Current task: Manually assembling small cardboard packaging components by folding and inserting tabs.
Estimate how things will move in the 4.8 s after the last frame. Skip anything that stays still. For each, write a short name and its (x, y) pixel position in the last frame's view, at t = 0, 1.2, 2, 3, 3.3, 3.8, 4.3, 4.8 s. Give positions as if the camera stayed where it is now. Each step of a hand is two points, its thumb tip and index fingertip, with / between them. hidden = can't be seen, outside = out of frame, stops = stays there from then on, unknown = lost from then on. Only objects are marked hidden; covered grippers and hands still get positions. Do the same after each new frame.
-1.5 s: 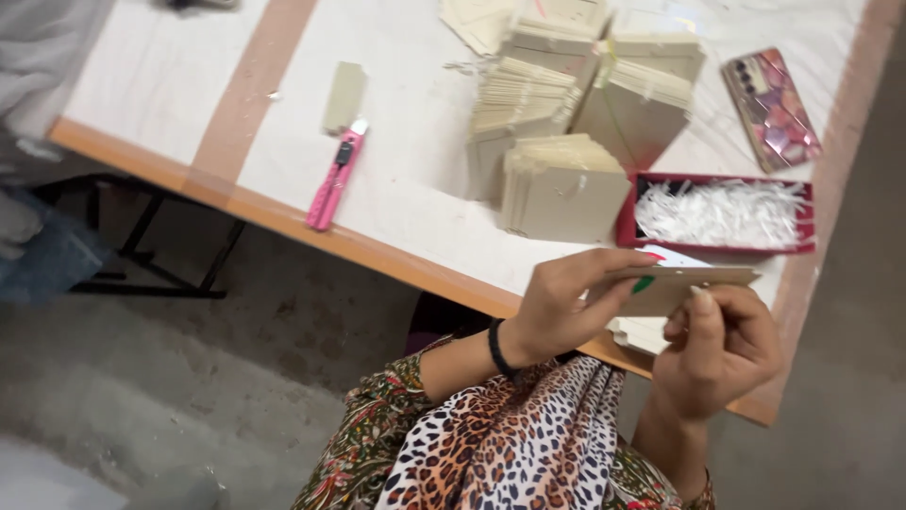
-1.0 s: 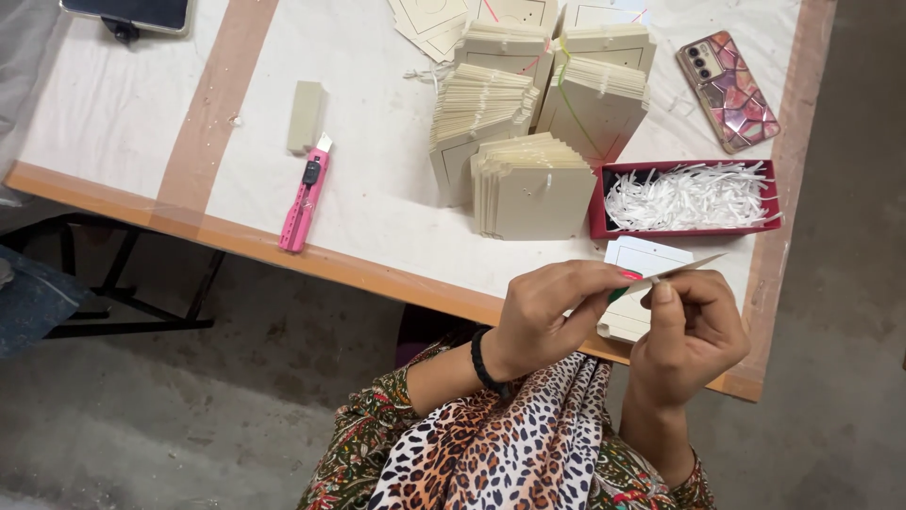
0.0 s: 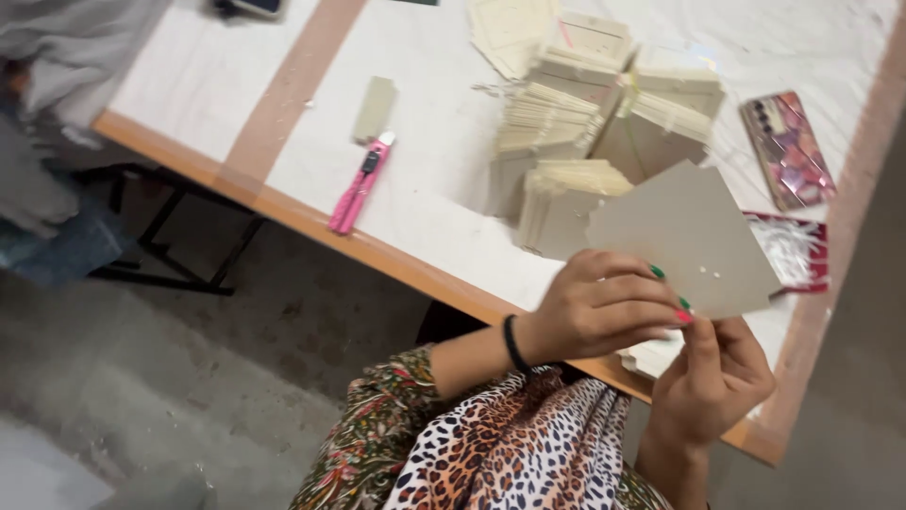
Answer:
cream cardboard card: (684, 244) (691, 281) (671, 298) (668, 285) (649, 264) (633, 264) (589, 228) (587, 229)
short white ribbon: hidden hidden hidden hidden (668, 316) (654, 318) (620, 255) (597, 210)
left hand: (670, 334)/(677, 315) (663, 310)/(657, 299) (651, 322)/(662, 315) (653, 311)/(657, 300) (646, 311)/(643, 301) (636, 313)/(633, 304) (600, 292)/(602, 270) (601, 278)/(610, 259)
right hand: (704, 318)/(695, 310) (690, 327)/(685, 313) (685, 322)/(678, 320) (686, 311)/(674, 313) (648, 325)/(669, 311) (650, 322)/(662, 314) (607, 213)/(613, 208) (701, 226)/(709, 229)

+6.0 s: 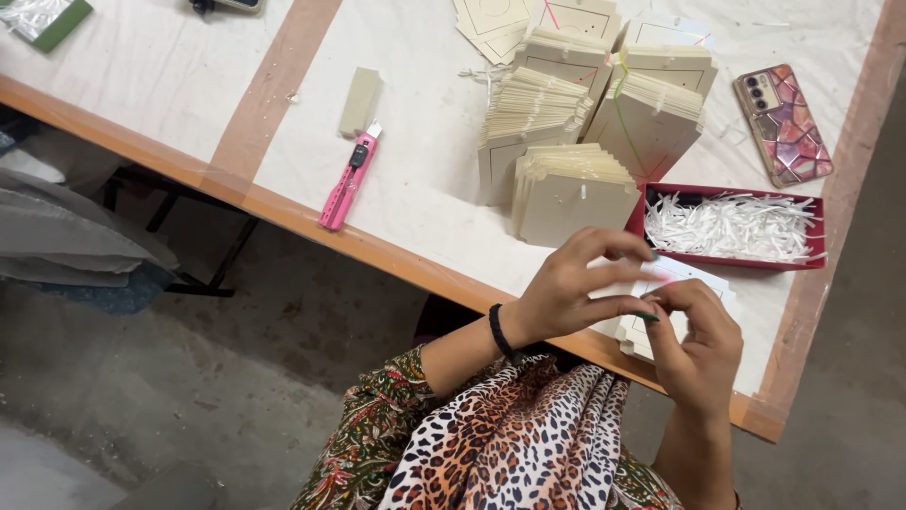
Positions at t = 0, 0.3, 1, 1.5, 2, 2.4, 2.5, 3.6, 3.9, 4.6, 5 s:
cream cardboard card: (677, 283) (677, 283) (677, 283) (677, 283) (677, 283) (677, 283) (677, 283) (713, 298) (715, 298) (719, 268) (701, 241)
left hand: (645, 308)/(653, 274) (640, 300)/(648, 285) (640, 308)/(653, 284) (635, 306)/(639, 297) (645, 310)/(638, 301) (627, 282)/(635, 257) (633, 287)/(641, 262) (661, 302)/(662, 289) (653, 307)/(677, 271) (665, 330)/(700, 314) (673, 339)/(687, 302)
right hand: (649, 308)/(653, 299) (653, 305)/(662, 298) (646, 307)/(648, 300) (644, 309)/(644, 296) (637, 315)/(645, 312) (703, 288)/(706, 287) (704, 289)/(706, 286) (667, 319)/(682, 307) (696, 320)/(698, 320) (715, 317)/(705, 317) (699, 324)/(694, 313)

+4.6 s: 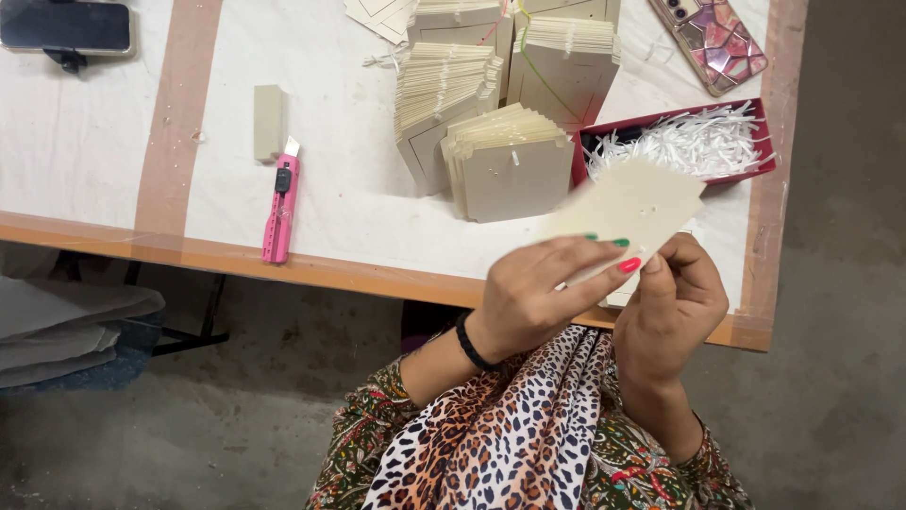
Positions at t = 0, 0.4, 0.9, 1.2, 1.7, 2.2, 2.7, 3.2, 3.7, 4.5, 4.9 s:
cream cardboard card: (623, 215) (596, 191) (616, 235) (610, 241) (623, 231) (607, 218) (596, 220) (579, 227) (561, 211) (528, 213) (511, 188)
short white ribbon: hidden hidden (611, 274) (599, 270) (594, 257) (594, 246) (577, 242) (577, 237) (593, 257) (566, 255) (547, 213)
left hand: (603, 283)/(629, 261) (611, 292)/(611, 253) (601, 266)/(589, 253) (582, 262)/(588, 260) (575, 247)/(610, 237) (575, 236)/(594, 229) (564, 230)/(582, 230) (569, 233)/(588, 226) (587, 263)/(578, 252) (557, 258)/(556, 241) (542, 258)/(540, 245)
right hand: (656, 254)/(647, 256) (642, 266)/(636, 255) (625, 272)/(623, 269) (614, 271)/(613, 263) (607, 258)/(612, 254) (607, 244)/(602, 240) (580, 250)/(584, 242) (594, 237)/(597, 234) (585, 273)/(598, 250) (573, 259)/(581, 251) (550, 168)/(553, 156)

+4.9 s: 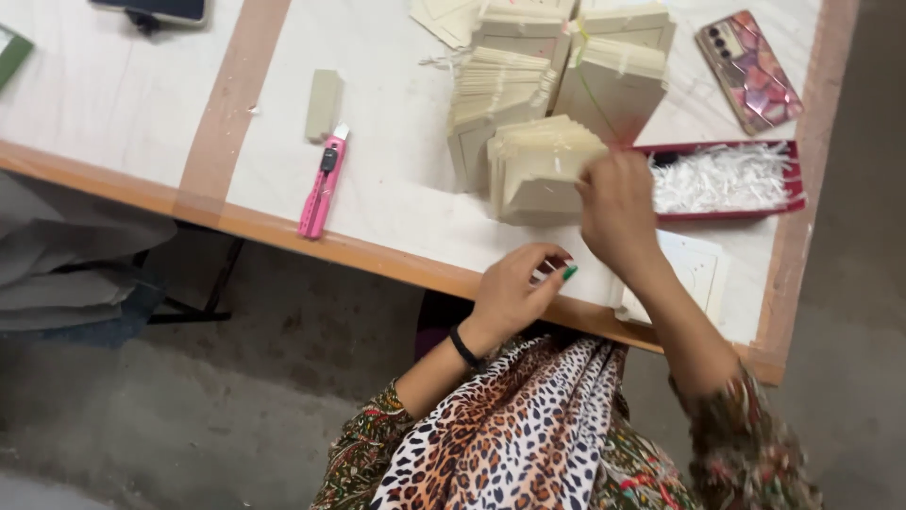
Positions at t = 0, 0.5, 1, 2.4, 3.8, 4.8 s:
cream cardboard card: (549, 198) (572, 193) stops
cream cardboard card: (682, 272) (682, 272) (682, 272) (682, 272) (685, 283) (718, 264)
short white ribbon: (585, 226) (569, 174) stops
left hand: (564, 271)/(563, 258) (551, 257)/(551, 246) (561, 255)/(563, 245) (636, 283)/(646, 266) (672, 269)/(691, 224) (645, 292)/(660, 273)
right hand: (581, 185)/(586, 174) (651, 177)/(659, 174) (658, 181)/(662, 177) (634, 284)/(648, 274) (706, 269)/(709, 263) (659, 295)/(663, 286)

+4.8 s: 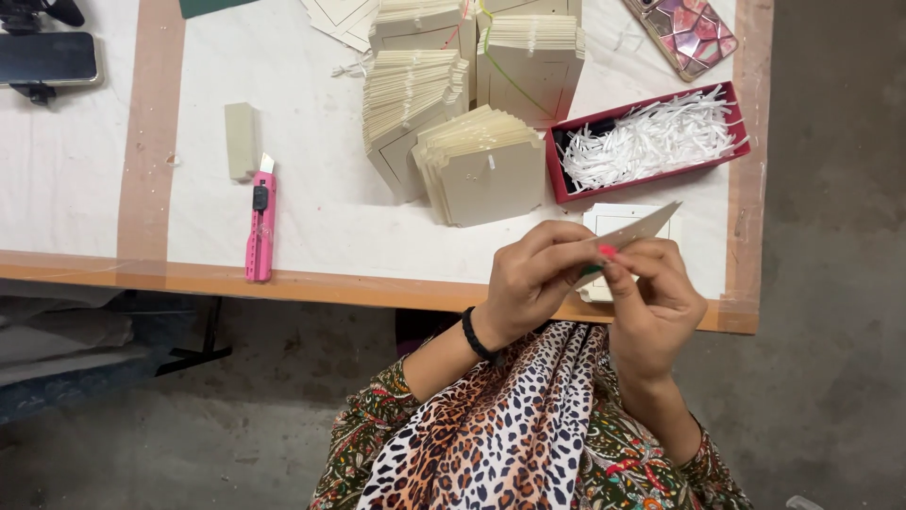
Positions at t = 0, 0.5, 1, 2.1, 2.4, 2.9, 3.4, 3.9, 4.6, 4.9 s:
cream cardboard card: (630, 238) (629, 243) (599, 180) (626, 213) (628, 216) (621, 218) (567, 209) (553, 219) (507, 221) (472, 178)
short white ribbon: hidden (626, 246) hidden (615, 259) (608, 262) (596, 264) (600, 276) (593, 274) (535, 212) (516, 191)
left hand: (591, 265)/(599, 245) (589, 262)/(602, 242) (588, 270)/(617, 248) (590, 250)/(578, 238) (589, 251)/(578, 242) (590, 269)/(585, 245) (585, 265)/(568, 260) (581, 271)/(566, 269) (538, 248)/(526, 232) (513, 237)/(498, 208)
right hand: (609, 264)/(612, 254) (636, 251)/(636, 251) (648, 252)/(639, 228) (621, 277)/(627, 247) (619, 263)/(624, 258) (620, 268)/(615, 272) (591, 287)/(603, 270) (595, 281)/(602, 274) (557, 213)/(557, 209) (492, 155)/(492, 143)

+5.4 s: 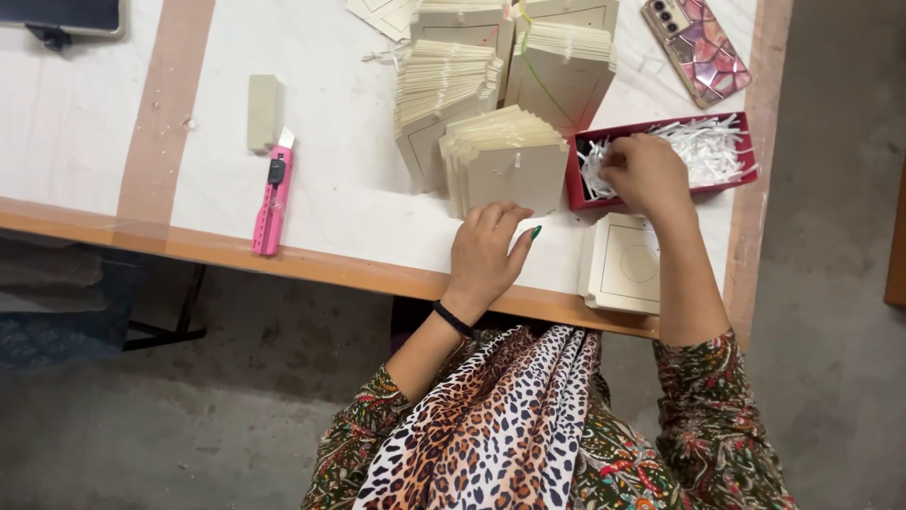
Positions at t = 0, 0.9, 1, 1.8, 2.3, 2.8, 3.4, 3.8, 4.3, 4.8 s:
cream cardboard card: (631, 262) (631, 262) (631, 262) (631, 262) (631, 262) (631, 262) (665, 267) (668, 258) stops
short white ribbon: hidden (601, 232) (600, 231) (608, 267) hidden hidden hidden hidden hidden (643, 266)
left hand: (529, 233)/(529, 213) (595, 247)/(592, 245) (595, 252)/(591, 250) (603, 277)/(609, 237) (599, 282)/(607, 269) (597, 263)/(582, 218) (666, 259)/(684, 214) (624, 265)/(638, 247) (617, 273)/(619, 258) (622, 277)/(628, 255)
right hand: (605, 174)/(610, 163) (613, 238)/(611, 227) (614, 237)/(612, 231) (608, 277)/(614, 267) (598, 291)/(601, 266) (640, 261)/(637, 257) (686, 252)/(689, 250) (643, 278)/(644, 278) (617, 281)/(632, 262) (651, 267)/(653, 267)

